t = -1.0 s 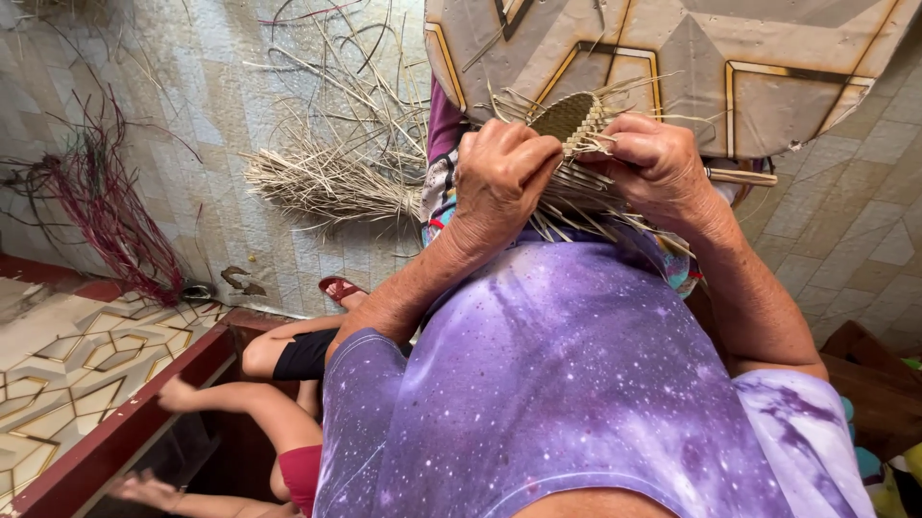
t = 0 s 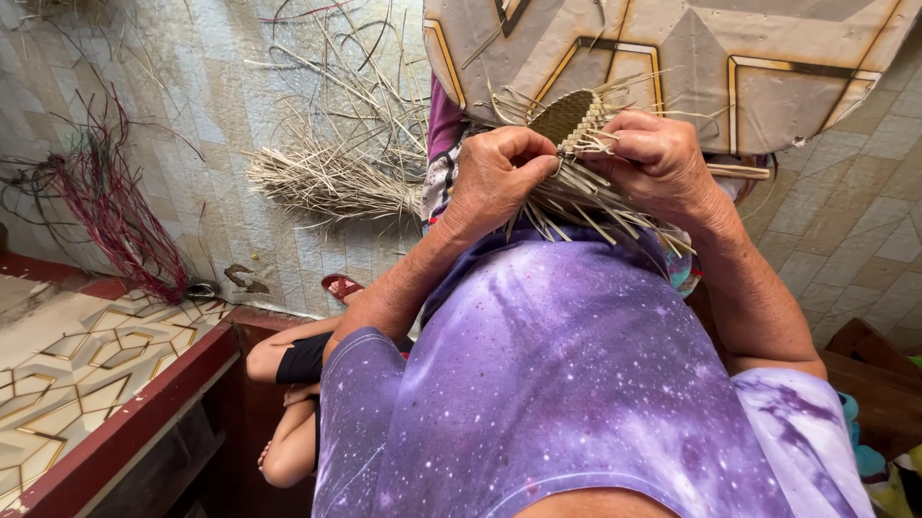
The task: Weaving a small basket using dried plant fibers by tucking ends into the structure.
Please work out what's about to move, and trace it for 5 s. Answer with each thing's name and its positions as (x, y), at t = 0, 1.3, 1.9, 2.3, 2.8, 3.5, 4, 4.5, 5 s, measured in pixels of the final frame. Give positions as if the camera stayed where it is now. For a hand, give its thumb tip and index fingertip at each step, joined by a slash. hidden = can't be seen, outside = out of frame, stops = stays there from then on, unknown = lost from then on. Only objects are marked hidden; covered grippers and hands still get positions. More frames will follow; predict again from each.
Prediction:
wooden-handled weaving tool: (730, 171) (732, 168) (729, 170) (732, 170) (736, 174) (740, 191) (734, 196) (748, 207) (751, 208)
left hand: (552, 163)/(552, 155) (564, 167)/(562, 143) (555, 165)/(564, 152) (554, 163)/(564, 148) (566, 163)/(560, 143) (553, 147)/(562, 149) (571, 175)/(564, 157) (572, 170)/(565, 160) (559, 153)/(563, 157)
right hand: (582, 157)/(588, 158) (585, 163)/(591, 159) (584, 168)/(590, 161) (580, 168)/(588, 162) (590, 166)/(590, 159) (615, 166)/(591, 167) (614, 163)/(592, 167) (635, 170)/(604, 161) (636, 166)/(605, 158)

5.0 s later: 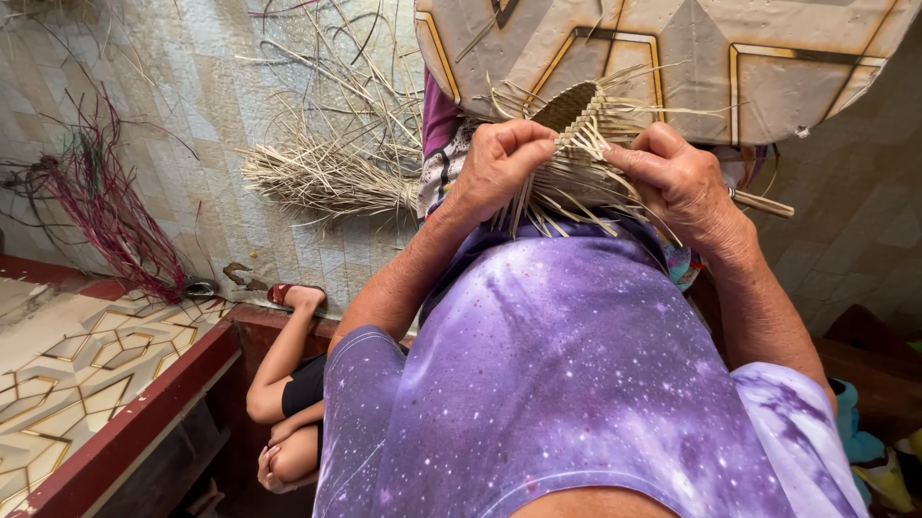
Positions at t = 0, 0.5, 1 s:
wooden-handled weaving tool: (748, 200) (697, 174) (650, 150)
right hand: (631, 159)/(600, 152) (633, 155)/(636, 146) (608, 156)/(610, 155)

